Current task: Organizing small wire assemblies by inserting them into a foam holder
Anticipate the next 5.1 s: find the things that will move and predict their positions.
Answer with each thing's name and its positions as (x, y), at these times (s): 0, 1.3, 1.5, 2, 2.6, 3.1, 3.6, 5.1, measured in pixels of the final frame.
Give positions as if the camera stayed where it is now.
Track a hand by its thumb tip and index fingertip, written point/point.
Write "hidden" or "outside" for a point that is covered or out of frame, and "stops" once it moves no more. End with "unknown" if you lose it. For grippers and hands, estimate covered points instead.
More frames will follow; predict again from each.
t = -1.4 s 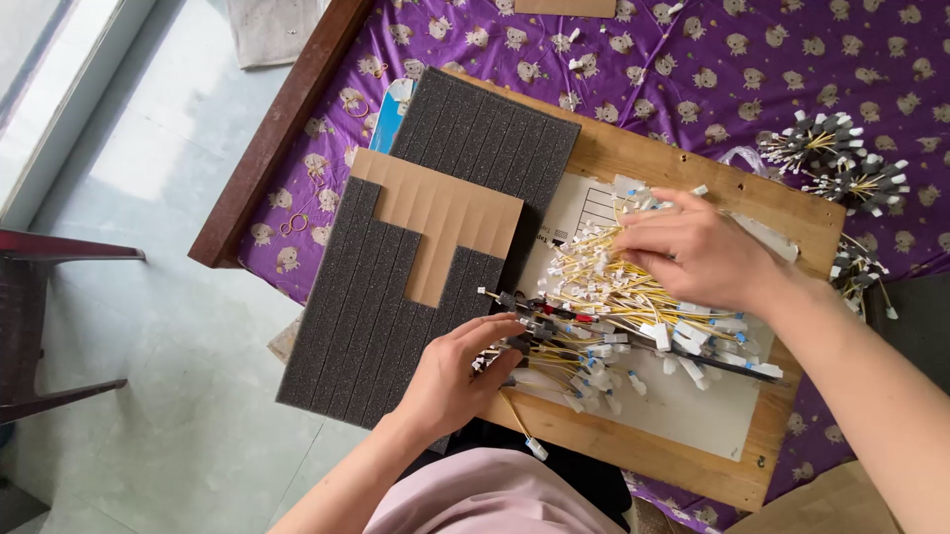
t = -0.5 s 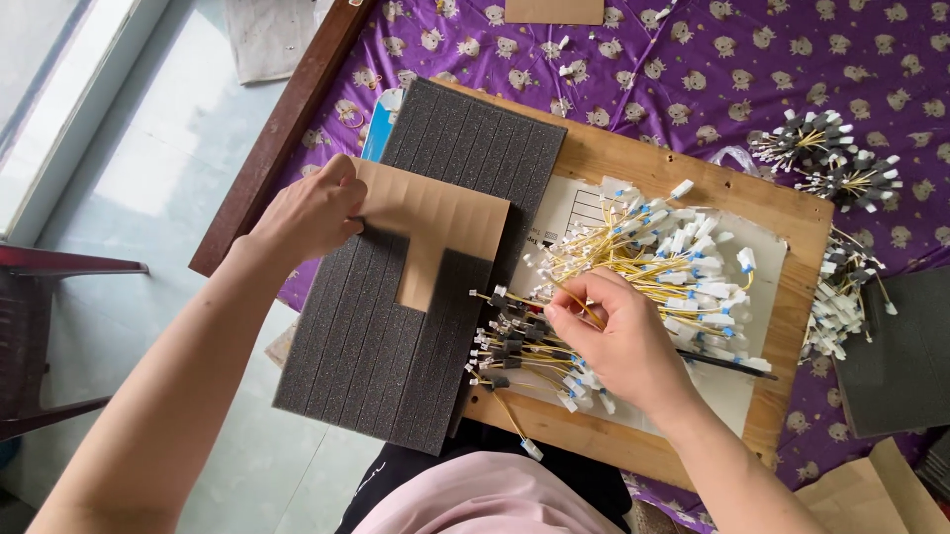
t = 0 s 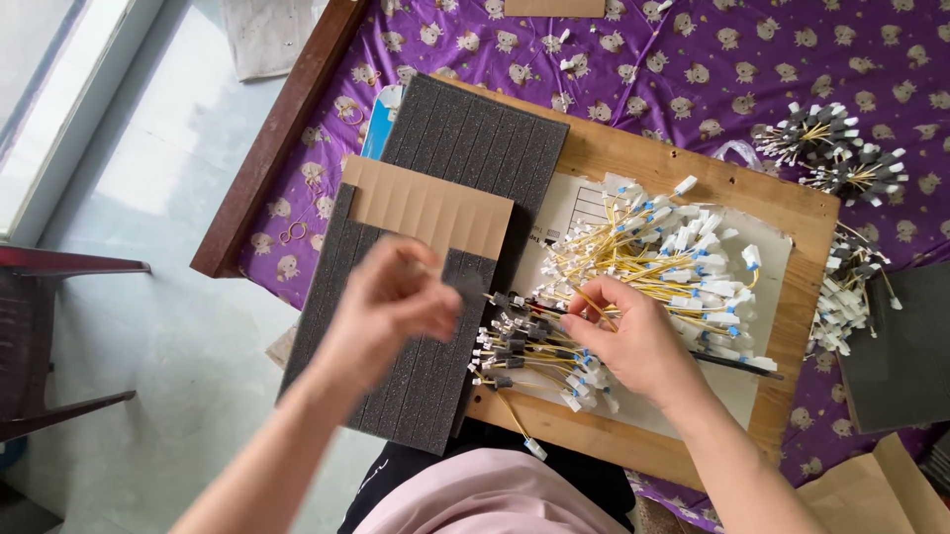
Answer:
gray foam strip: (465, 291) (548, 319) (556, 320) (556, 347) (546, 358) hidden hidden hidden
gray foam strip: (344, 202) (344, 202) (344, 202) (344, 202) (344, 202) (344, 202) (345, 206) (520, 337)
yellow wire with white connectors: (561, 311) (562, 315) (568, 315) (570, 344) (555, 359) (549, 360) hidden hidden
yellow wire with white connectors: (594, 307) (599, 315) (609, 317) (627, 330) (609, 345) (613, 300) (575, 303) (568, 309)
yellow wire with white connectors: (594, 307) (599, 315) (609, 317) (627, 330) (609, 345) (613, 300) (583, 305) (578, 306)
left hand: (453, 293)/(445, 269) (554, 319)/(536, 332) (544, 319)/(534, 334) (556, 362)/(569, 321) (555, 378)/(544, 285) (443, 288)/(455, 283) (347, 224)/(351, 193) (511, 347)/(506, 341)
right hand: (568, 324)/(568, 310) (569, 330)/(570, 324) (580, 315)/(587, 323) (580, 343)/(587, 354) (566, 359)/(569, 370) (600, 298)/(588, 287) (563, 309)/(548, 277) (555, 308)/(542, 304)

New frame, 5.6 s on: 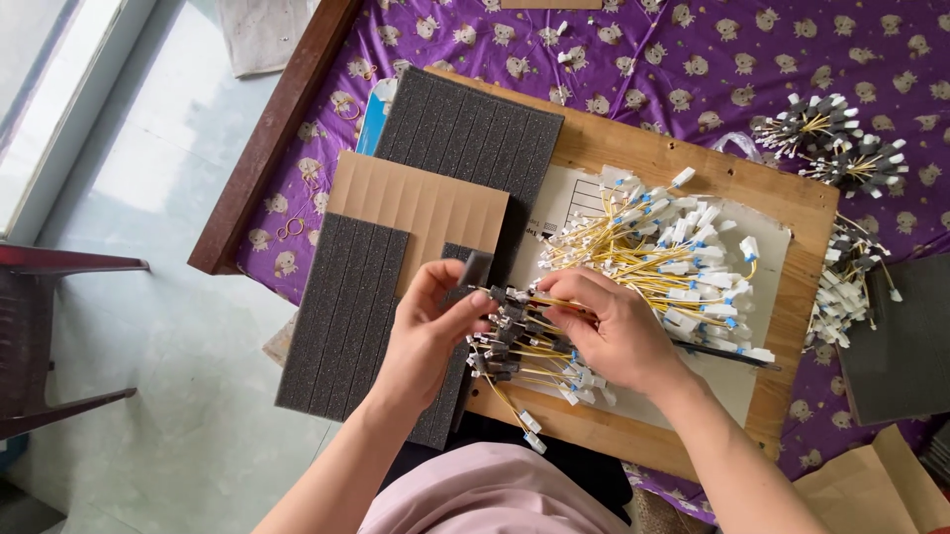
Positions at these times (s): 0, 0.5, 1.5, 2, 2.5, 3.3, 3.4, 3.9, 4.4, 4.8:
gray foam strip: (475, 271) (481, 263) (549, 310) (552, 315) (551, 317) (545, 320) (542, 330) (508, 352) hidden hidden
yellow wire with white connectors: (561, 303) (552, 305) (561, 306) (563, 301) (565, 321) (557, 323) (555, 331) (540, 356) hidden hidden
yellow wire with white connectors: (573, 303) (581, 291) (585, 296) (601, 292) (599, 308) (600, 322) (592, 322) (584, 297) (554, 301) (563, 304)
left hand: (482, 298)/(471, 276) (500, 285)/(478, 266) (544, 310)/(532, 324) (522, 311)/(576, 365) (519, 287)/(571, 309) (532, 336)/(523, 258) (543, 362)/(527, 261) (519, 355)/(524, 348) (393, 264)/(408, 230) (405, 272)/(388, 245)
right hand: (547, 307)/(552, 307) (557, 317)/(568, 306) (565, 316)/(572, 314) (574, 305)/(577, 304) (574, 333)/(582, 331) (564, 336)/(567, 335) (564, 336)/(561, 335) (566, 311)/(556, 277) (552, 313)/(540, 294) (559, 311)/(546, 273)

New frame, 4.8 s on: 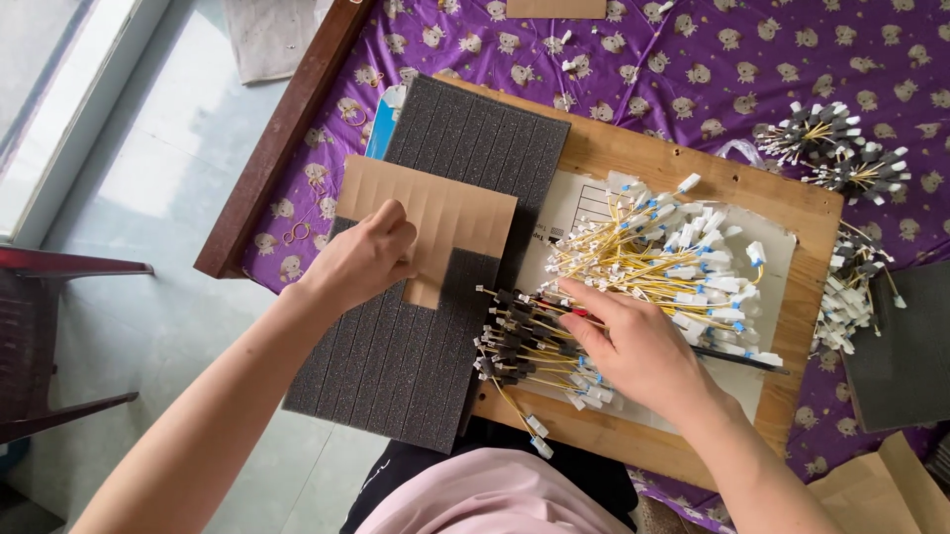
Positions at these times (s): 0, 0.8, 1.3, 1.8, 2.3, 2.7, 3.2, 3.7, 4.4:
gray foam strip: (407, 255) (554, 318) (560, 321) (558, 343) (564, 335) (557, 327) (570, 359) (517, 339) hidden
yellow wire with white connectors: (573, 309) (570, 310) (572, 318) (568, 341) (572, 341) (568, 334) (578, 363) (547, 352) hidden
left hand: (414, 276)/(398, 249) (549, 334)/(542, 334) (559, 316)/(533, 320) (532, 318)/(554, 333) (499, 280)/(539, 272) (542, 328)/(543, 274) (577, 377)/(582, 310) (516, 359)/(522, 328) (383, 271)/(391, 239)
right hand: (569, 315)/(555, 277) (575, 324)/(559, 306) (575, 327)/(576, 316) (586, 351)/(585, 348) (581, 347)/(581, 345) (582, 349)/(582, 353) (581, 365)/(595, 382) (632, 239)/(602, 222) (619, 278)/(600, 256)

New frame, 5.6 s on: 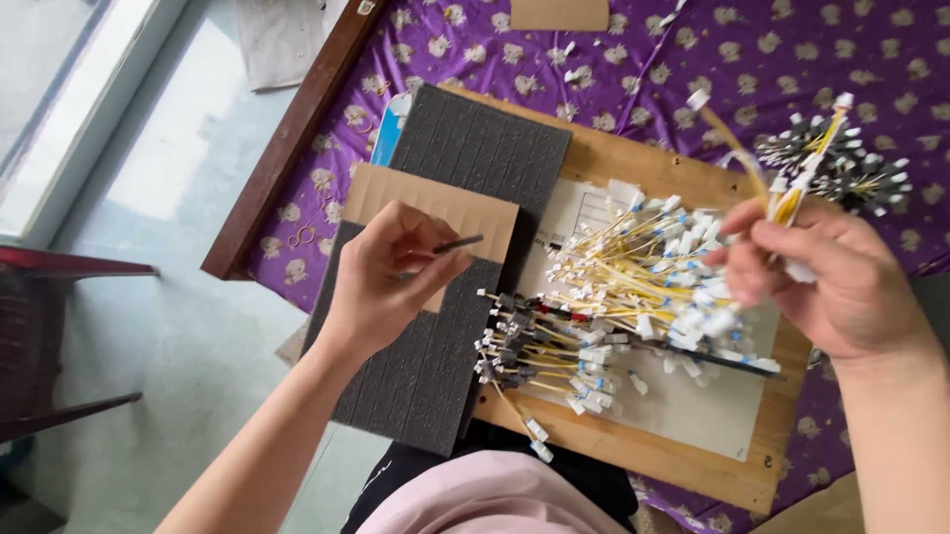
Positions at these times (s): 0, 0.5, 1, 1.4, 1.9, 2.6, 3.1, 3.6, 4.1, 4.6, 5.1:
gray foam strip: (457, 245) (460, 286) (495, 312) (518, 327) (525, 339) (554, 327) (553, 343) (563, 325) (564, 320) (557, 334) (567, 353)
yellow wire with white connectors: (750, 171) (587, 313) (588, 322) (568, 317) (571, 329) (574, 330) (575, 337) (577, 331) (576, 319) (568, 336) (572, 353)
small bunch of yellow wires: (787, 208) (622, 328) (624, 339) (619, 332) (620, 342) (618, 339) (621, 338) (620, 338) (643, 323) (645, 338) (641, 344)
left hand: (464, 258)/(435, 254) (460, 291)/(456, 269) (494, 322)/(493, 310) (498, 331)/(498, 327) (521, 344)/(516, 337) (552, 331)/(539, 331) (556, 343)/(540, 356) (557, 322)/(544, 335) (524, 317)/(577, 352) (561, 355)/(563, 298) (549, 377)/(553, 287)
right hand: (764, 234)/(726, 237) (599, 326)/(622, 366) (611, 341)/(645, 381) (597, 335)/(632, 380) (600, 342)/(636, 380) (601, 344)/(647, 377) (603, 341)/(653, 377) (604, 344)/(651, 379) (614, 325)/(604, 317) (602, 344)/(597, 341) (602, 350)/(598, 358)

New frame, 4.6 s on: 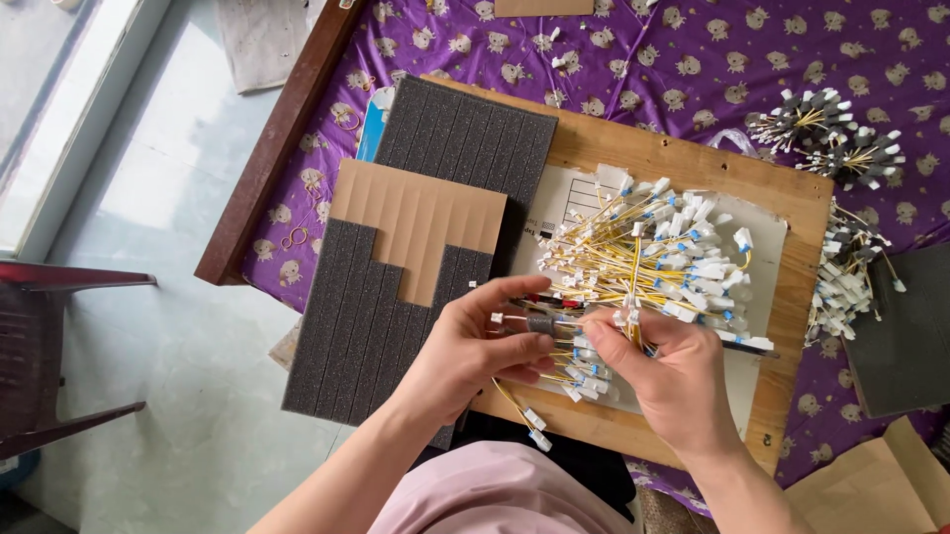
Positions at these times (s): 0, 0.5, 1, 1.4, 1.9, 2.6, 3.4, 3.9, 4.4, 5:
gray foam strip: (542, 323) (553, 342) hidden hidden hidden hidden hidden hidden hidden hidden
gray foam strip: (393, 283) (393, 283) (393, 283) (393, 283) (390, 286) (387, 289) (546, 312) (545, 316) (547, 308) (538, 326)
yellow wire with white connectors: (557, 325) (561, 342) (544, 346) (539, 357) hidden hidden hidden hidden hidden hidden
yellow wire with white connectors: hidden hidden hidden hidden hidden hidden (560, 313) (561, 311) (560, 320) (552, 331)
small bunch of yellow wires: (634, 323) (630, 329) (652, 351) (614, 350) (606, 341) (604, 332) (606, 334) (613, 335) (615, 343) (615, 367)
left hand: (550, 344)/(551, 287) (536, 366)/(538, 276) (515, 359)/(531, 315) (514, 351)/(522, 336) (408, 289)/(424, 260) (384, 308)/(378, 285) (547, 321)/(539, 325) (536, 309)/(531, 323) (504, 282)/(564, 308) (495, 289)/(538, 288)
right hand: (592, 331)/(587, 329) (592, 337)/(589, 345) (619, 360)/(613, 311) (558, 331)/(599, 382) (564, 320)/(566, 367) (575, 319)/(605, 365) (580, 318)/(604, 362) (588, 321)/(580, 309) (582, 326)/(576, 326) (577, 349)/(569, 341)

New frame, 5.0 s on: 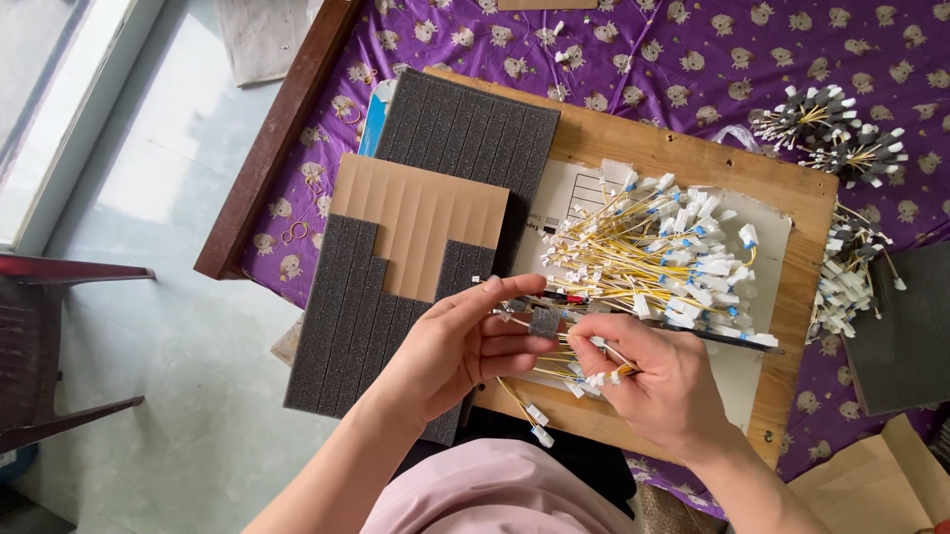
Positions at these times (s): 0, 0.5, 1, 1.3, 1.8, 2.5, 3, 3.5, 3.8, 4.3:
gray foam strip: (545, 322) (555, 349) (506, 339) hidden hidden hidden hidden hidden hidden hidden
gray foam strip: (368, 239) (368, 239) (368, 239) (368, 239) (368, 239) (349, 236) (545, 312) (551, 311) (547, 306) (549, 323)
yellow wire with white connectors: (558, 328) (560, 350) (543, 344) hidden hidden hidden hidden hidden hidden hidden
yellow wire with white connectors: hidden hidden hidden hidden (554, 296) (558, 296) (560, 300) (562, 310) (560, 303) (559, 325)
small bunch of yellow wires: (622, 363) (617, 339) (650, 343) (573, 325) (593, 300) (596, 296) (600, 295) (600, 302) (615, 297) (619, 323)
left hand: (501, 284)/(544, 284) (551, 362)/(552, 308) (513, 337)/(519, 331) (548, 318)/(549, 307) (486, 273)/(483, 274) (373, 264)/(331, 235) (541, 323)/(535, 322) (553, 299)/(538, 307) (523, 303)/(572, 321) (552, 333)/(543, 281)
right hand: (583, 346)/(575, 338) (570, 342)/(568, 356) (632, 337)/(613, 336) (555, 336)/(546, 336) (563, 305)/(569, 294) (567, 313)/(568, 301) (568, 310)/(565, 299) (572, 316)/(568, 300) (579, 312)/(581, 308) (578, 338)/(582, 352)

